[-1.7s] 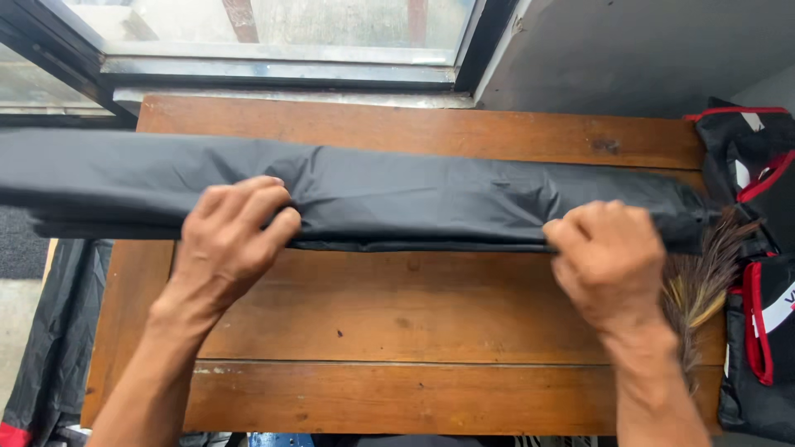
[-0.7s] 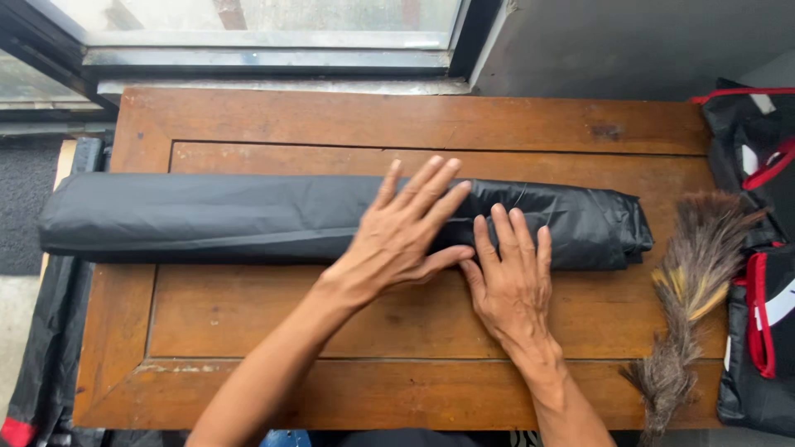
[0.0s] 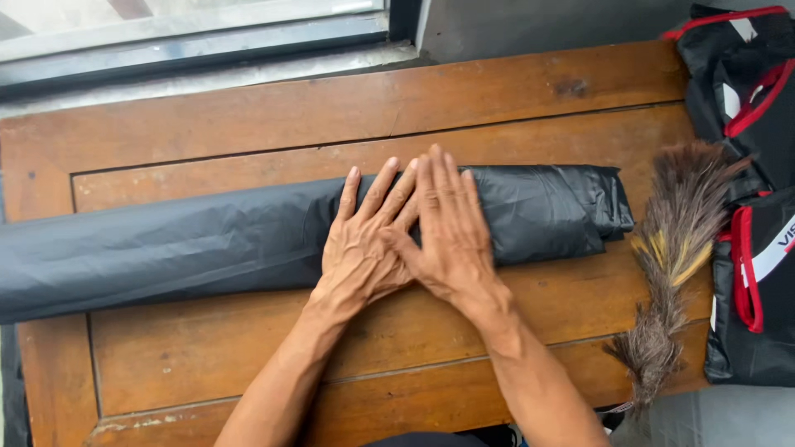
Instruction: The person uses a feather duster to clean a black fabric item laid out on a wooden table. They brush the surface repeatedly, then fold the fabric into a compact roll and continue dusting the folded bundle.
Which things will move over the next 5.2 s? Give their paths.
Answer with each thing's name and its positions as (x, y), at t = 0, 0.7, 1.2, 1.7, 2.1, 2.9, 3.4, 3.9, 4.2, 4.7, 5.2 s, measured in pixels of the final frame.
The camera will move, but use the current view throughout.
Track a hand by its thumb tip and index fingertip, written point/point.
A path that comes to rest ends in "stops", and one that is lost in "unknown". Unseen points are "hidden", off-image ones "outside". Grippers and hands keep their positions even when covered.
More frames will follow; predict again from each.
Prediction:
black folded fabric: (301, 237) (302, 240) (290, 240) (288, 243) (285, 244) (287, 245) (293, 242) (277, 250) (270, 247) (278, 243) (247, 259)
brown feather duster: (668, 267) (668, 267) (672, 250) (566, 244) (580, 238) (539, 235) (663, 256) (652, 266) stops
left hand: (436, 259)/(430, 182) (435, 266)/(422, 180) (445, 275)/(422, 179) (445, 279)/(414, 178) (445, 277)/(412, 177) (445, 276)/(413, 177) (443, 279)/(410, 179) (428, 266)/(405, 183) (438, 286)/(405, 180) (423, 275)/(400, 182) (342, 293)/(259, 199)
right hand: (378, 236)/(420, 162) (368, 267)/(409, 177) (620, 278)/(663, 245) (537, 322)/(549, 297) (555, 301)/(577, 262) (525, 304)/(538, 259) (632, 303)/(658, 270) (349, 229)/(386, 161) (446, 194)/(495, 147) (382, 227)/(414, 167) (325, 236)/(353, 174)

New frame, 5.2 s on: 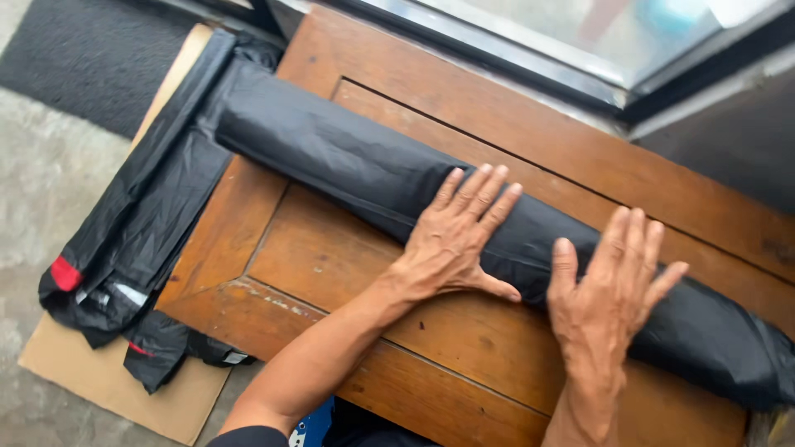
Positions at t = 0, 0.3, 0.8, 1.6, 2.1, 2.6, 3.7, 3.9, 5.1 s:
black folded fabric: (462, 223) (460, 220) (455, 218) (451, 204) (516, 245) stops
brown feather duster: outside outside outside outside outside outside outside (779, 394) (635, 358)
left hand: (518, 300)/(518, 186) (484, 283)/(483, 176) (344, 149)/(311, 84) (325, 122)/(318, 83) (337, 123)/(332, 83) (601, 263)/(613, 212) (601, 335)/(636, 248) (599, 333)/(632, 247) (590, 330)/(627, 245)
right hand: (557, 247)/(618, 214) (489, 224)/(533, 190) (483, 222)/(528, 189) (368, 155)/(425, 120) (561, 239)/(626, 219) (574, 247)/(640, 224) outside outside/(773, 445) (615, 439)/(622, 399)

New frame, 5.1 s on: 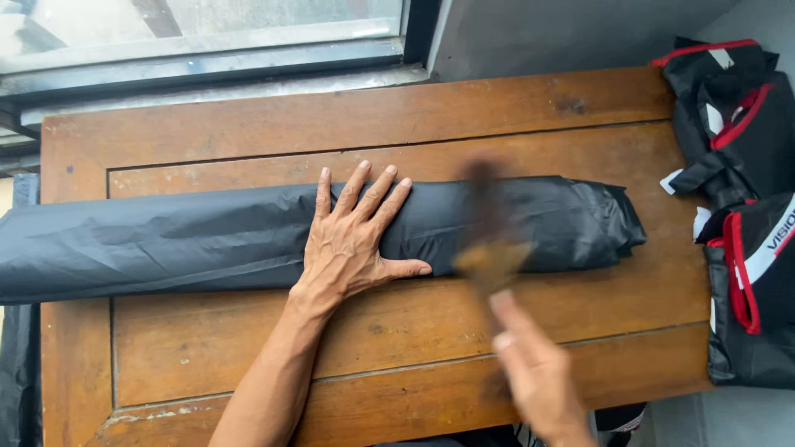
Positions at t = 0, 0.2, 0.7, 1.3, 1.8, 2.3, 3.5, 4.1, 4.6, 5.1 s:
black folded fabric: (311, 236) (309, 236) (308, 237) (356, 232) (350, 230) (328, 230) (329, 224) (352, 221) (356, 222) (360, 227)
brown feather duster: (492, 263) (451, 276) (475, 246) (546, 230) (437, 227) (627, 281) stops
left hand: (427, 268)/(408, 180) (421, 268)/(393, 184) (396, 272)/(362, 185) (415, 275)/(369, 177) (387, 273)/(331, 181) (383, 274)/(326, 178) (172, 224)/(99, 180) (384, 287)/(369, 204) (381, 272)/(395, 228) (433, 253)/(398, 239)
right hand: (503, 344)/(500, 305) (493, 338)/(485, 294) (475, 327)/(475, 281) (542, 301)/(548, 258) (454, 297)/(455, 251) (581, 296)/(613, 284) (316, 231)/(322, 179) (424, 254)/(441, 229) (552, 225)/(552, 226) (536, 218)/(539, 203)

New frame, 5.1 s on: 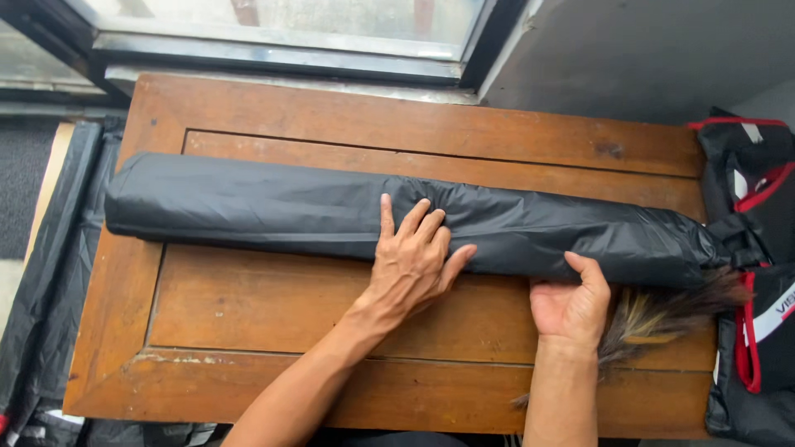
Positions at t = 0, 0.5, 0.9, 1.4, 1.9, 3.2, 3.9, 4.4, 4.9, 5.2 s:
black folded fabric: (410, 222) (417, 225) (421, 223) (320, 209) (317, 217) (311, 213) (305, 208) (302, 212) (323, 212) (328, 213)
brown feather duster: (640, 320) (640, 320) (640, 320) (640, 320) (640, 320) (640, 320) (625, 311) (364, 234) (389, 241) (445, 266)
left hand: (476, 256)/(443, 239) (491, 271)/(478, 206) (486, 270)/(483, 211) (450, 247)/(442, 229) (322, 187)/(345, 162) (394, 225)/(384, 171) (369, 225)/(368, 167) (344, 226)/(324, 159) (396, 247)/(368, 170) (406, 253)/(359, 164)
right hand: (572, 243)/(574, 232) (571, 243)/(605, 244) (533, 236)/(558, 233) (429, 243)/(410, 196) (442, 254)/(422, 216) (408, 189)/(441, 150) (579, 362)/(641, 324) (348, 291)/(347, 254) (405, 300)/(400, 260) (482, 336)/(453, 292)

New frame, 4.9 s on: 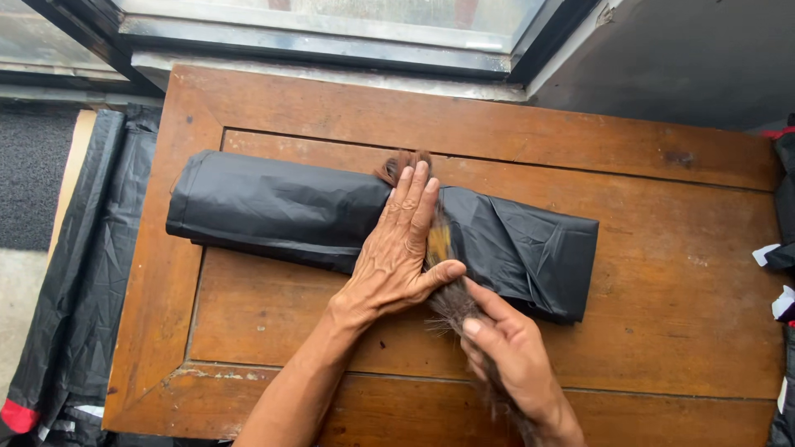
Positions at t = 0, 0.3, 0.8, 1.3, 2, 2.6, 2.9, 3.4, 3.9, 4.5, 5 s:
black folded fabric: (383, 230) (388, 230) (384, 234) (372, 233) (389, 237) (405, 237) (407, 227) (527, 219) (516, 246) (493, 245) (491, 248)
brown feather duster: (441, 255) (509, 288) (481, 258) (655, 291) (648, 280) stops
left hand: (463, 271)/(434, 185) (470, 276)/(425, 179) (441, 255)/(442, 190) (428, 247)/(424, 182) (402, 254)/(379, 193) (310, 249)/(285, 256) (367, 225)/(327, 204) (480, 248)/(509, 199) (504, 306)/(542, 243) (513, 319)/(577, 241) (529, 317)/(571, 233)
right hand: (467, 327)/(458, 280) (570, 381)/(525, 324) (473, 336)/(482, 285) (626, 342)/(652, 308) (410, 232)/(420, 192) (411, 232)/(426, 196) (413, 234)/(430, 195) (566, 201)/(547, 178) (676, 211)/(601, 206) (583, 227)/(584, 232) (571, 219)/(581, 195)

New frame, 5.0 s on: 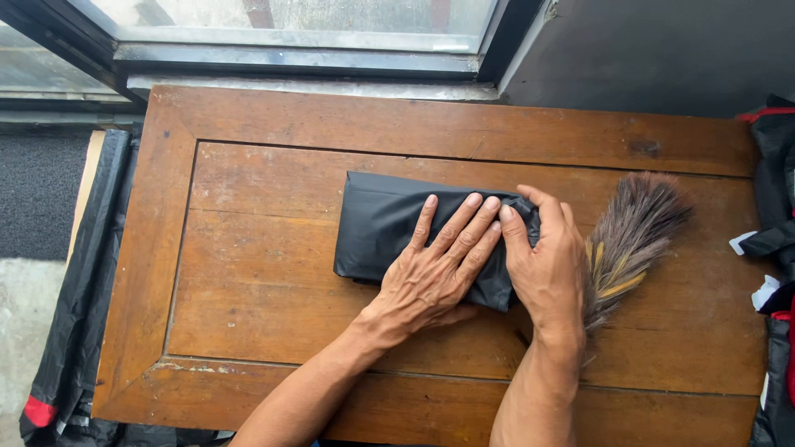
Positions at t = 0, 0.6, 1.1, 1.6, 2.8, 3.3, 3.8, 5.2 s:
black folded fabric: (435, 240) (436, 241) (446, 242) (444, 237) (465, 241) (455, 188) (453, 221) (455, 229)
brown feather duster: (611, 263) (611, 263) (611, 263) (611, 263) (549, 247) (528, 190) (525, 214) (507, 210)
left hand: (480, 307)/(503, 222) (490, 273)/(515, 240) (454, 254)/(478, 211) (458, 275)/(448, 193) (531, 286)/(544, 266) (436, 273)/(449, 281) (420, 276)/(393, 220) (415, 294)/(369, 219)
right hand: (507, 208)/(521, 185) (533, 198)/(559, 174) (484, 214)/(495, 178) (468, 215)/(493, 178) (581, 312)/(586, 273) (503, 257)/(521, 243) (543, 290)/(550, 248) (525, 272)/(518, 232)

